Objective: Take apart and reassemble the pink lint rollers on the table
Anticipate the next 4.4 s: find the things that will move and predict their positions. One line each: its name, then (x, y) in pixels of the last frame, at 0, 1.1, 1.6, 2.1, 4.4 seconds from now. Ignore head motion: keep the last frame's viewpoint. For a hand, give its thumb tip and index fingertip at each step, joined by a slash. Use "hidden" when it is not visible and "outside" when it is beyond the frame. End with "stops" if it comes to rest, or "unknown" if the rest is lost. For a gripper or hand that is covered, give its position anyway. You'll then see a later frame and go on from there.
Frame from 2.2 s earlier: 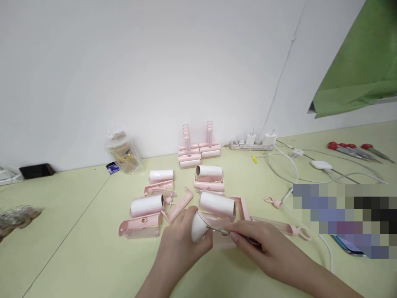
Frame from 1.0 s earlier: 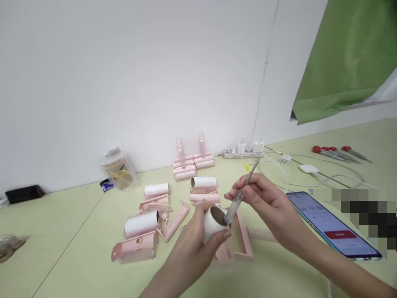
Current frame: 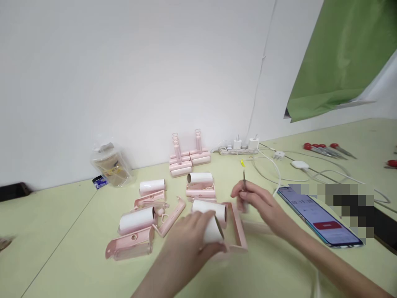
white lint roll: (210, 229) (188, 231) stops
pink roller frame: (238, 227) hidden hidden (202, 280) (189, 256)
clear roller handle: (257, 228) hidden hidden (221, 237) hidden
right hand: (238, 194)/(233, 200) (238, 288)/(241, 291) unknown

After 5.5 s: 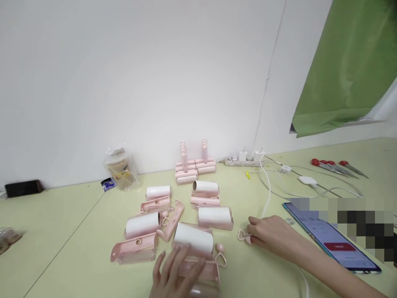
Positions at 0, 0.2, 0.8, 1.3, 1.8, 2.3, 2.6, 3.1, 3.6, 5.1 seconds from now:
white lint roll: (194, 238) (196, 241) (207, 235) (206, 220) (208, 221) (213, 216) (227, 206) (234, 200) (231, 205) (231, 205)
pink roller frame: (202, 272) (202, 269) (224, 259) (220, 239) (221, 241) (226, 235) (240, 222) (246, 214) (241, 216) (241, 216)
clear roller handle: (203, 291) (203, 290) (226, 277) (221, 253) (222, 254) (227, 247) (241, 233) (247, 237) (254, 242) (254, 242)
pink heart loop cap: (220, 254) (220, 254) (230, 243) (232, 227) (231, 227) (234, 219) (245, 211) hidden hidden hidden
pink heart loop cap: (244, 238) (247, 241) (255, 243) (255, 243) (255, 243) (255, 243) (255, 243) (262, 237) (265, 225) (265, 225)
white lint roll in clear cover: (215, 217) (215, 217) (213, 211) (212, 201) (212, 201) (212, 197) (224, 190) (226, 186) (222, 188) (227, 187)
white lint roll: (205, 188) (205, 188) (205, 188) (206, 177) (213, 172) stops
pink roller frame: (205, 201) (205, 201) (205, 201) (205, 201) (205, 201) (209, 186) (218, 181) stops
left hand: (203, 291)/(198, 257) (200, 292)/(199, 244) (227, 291)/(215, 232) (225, 265)/(212, 216) (224, 268)/(214, 217) (227, 258)/(215, 209) (244, 243)/(226, 199) (254, 231)/(231, 194) (193, 234)/(198, 224) (201, 261)/(193, 231)
right hand: (256, 233)/(258, 239) (256, 244)/(261, 234) (225, 225)/(210, 186) (209, 180)/(206, 174) (214, 177)/(213, 173) (216, 204)/(209, 193) (229, 191)/(223, 182) (268, 239)/(267, 236) (224, 189)/(225, 188) (225, 215)/(226, 214)

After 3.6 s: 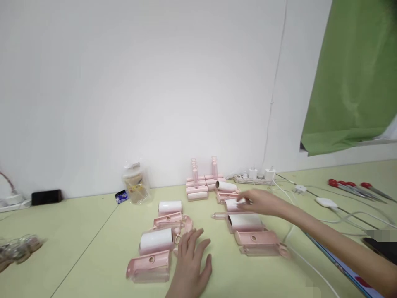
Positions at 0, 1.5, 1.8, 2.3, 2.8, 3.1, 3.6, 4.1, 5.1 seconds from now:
small screwdriver: hidden hidden (305, 281) (268, 283) (242, 283) (244, 286) outside (252, 289) (245, 272)
white lint roll: hidden (232, 252) (226, 249) outside outside outside outside (215, 291) (214, 265)
pink roller frame: hidden (229, 238) (242, 262) outside outside outside outside outside outside
clear roller handle: hidden (254, 226) (299, 266) outside outside hidden hidden hidden outside
pink heart loop cap: hidden (272, 208) (370, 283) outside outside outside outside hidden hidden
clear roller cover: hidden (232, 271) (233, 266) (235, 256) stops
left hand: (207, 253)/(212, 243) (217, 286)/(206, 250) (205, 261)/(200, 240) (220, 283)/(213, 271) outside/(231, 285) outside/(231, 295) outside unknown
right hand: (237, 206)/(238, 206) (241, 233)/(241, 233) (268, 273)/(256, 253) (263, 251)/(251, 245) (254, 290)/(229, 268) outside/(233, 259) outside/(234, 277) (239, 289)/(229, 281) (247, 273)/(238, 279)

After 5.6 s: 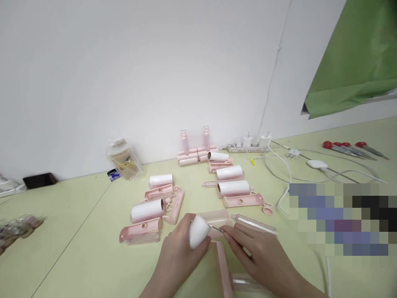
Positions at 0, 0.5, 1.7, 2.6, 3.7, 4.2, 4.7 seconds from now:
small screwdriver: (223, 234) (246, 192) hidden hidden hidden hidden hidden
white lint roll: (198, 231) (203, 214) (197, 190) (191, 187) (197, 189) stops
pink roller frame: (223, 269) (223, 269) (223, 269) (223, 269) (219, 257) hidden hidden
clear roller handle: (247, 283) (247, 283) (247, 283) (247, 283) (244, 273) hidden hidden
clear roller cover: (216, 221) (216, 221) (216, 221) (210, 230) (198, 197) stops
left hand: (202, 237)/(199, 227) (212, 222)/(207, 204) (203, 188)/(195, 178) (195, 197)/(182, 180) (203, 199)/(196, 185) unknown
right hand: (229, 235)/(221, 235) (246, 185)/(240, 184) (211, 212)/(211, 213) (208, 207)/(206, 201) (259, 279)/(253, 268) unknown

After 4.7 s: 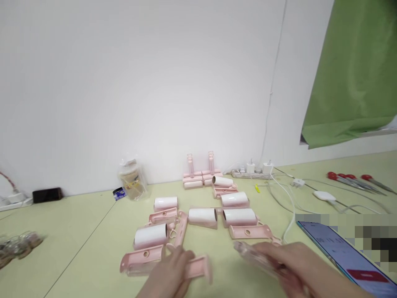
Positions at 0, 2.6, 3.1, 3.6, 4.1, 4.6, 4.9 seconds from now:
pink roller frame: hidden (198, 237) (206, 229) stops
clear roller handle: hidden hidden (215, 256) (210, 249) (205, 240) stops
white lint roll: hidden hidden hidden hidden (203, 203) (229, 268) (216, 247)
pink roller frame: hidden hidden hidden hidden (200, 194) (223, 254) (227, 254)
clear roller handle with loop cap: hidden hidden hidden hidden (209, 169) (248, 221) (275, 229)
clear roller cover: hidden hidden hidden hidden (202, 209) (225, 284) (200, 261)

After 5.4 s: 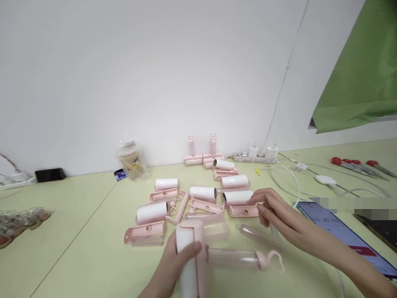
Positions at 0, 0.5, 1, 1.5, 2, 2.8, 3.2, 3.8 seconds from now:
small screwdriver: (270, 225) (240, 259) (229, 247) (241, 246) (242, 240) (237, 232) (232, 175) (212, 199)
white lint roll: (187, 261) (198, 256) (207, 254) (215, 247) (197, 240) (203, 240) (207, 202) (190, 185)
pink roller frame: (201, 257) (208, 250) (217, 248) (238, 270) (243, 271) stops
clear roller handle with loop cap: (239, 260) (226, 271) (240, 277) (256, 283) (274, 291) stops
left hand: (200, 240)/(198, 229) (212, 258)/(211, 243) (225, 254)/(220, 246) (235, 245)/(222, 240) (206, 234)/(197, 226) (208, 239)/(201, 224) (216, 206)/(214, 199) (194, 176)/(181, 169)
right hand: (259, 215)/(249, 213) (234, 261)/(231, 268) (237, 254)/(217, 224) (247, 254)/(232, 226) (238, 241)/(235, 244) (229, 228)/(229, 235) (237, 170)/(233, 168) (208, 199)/(204, 206)

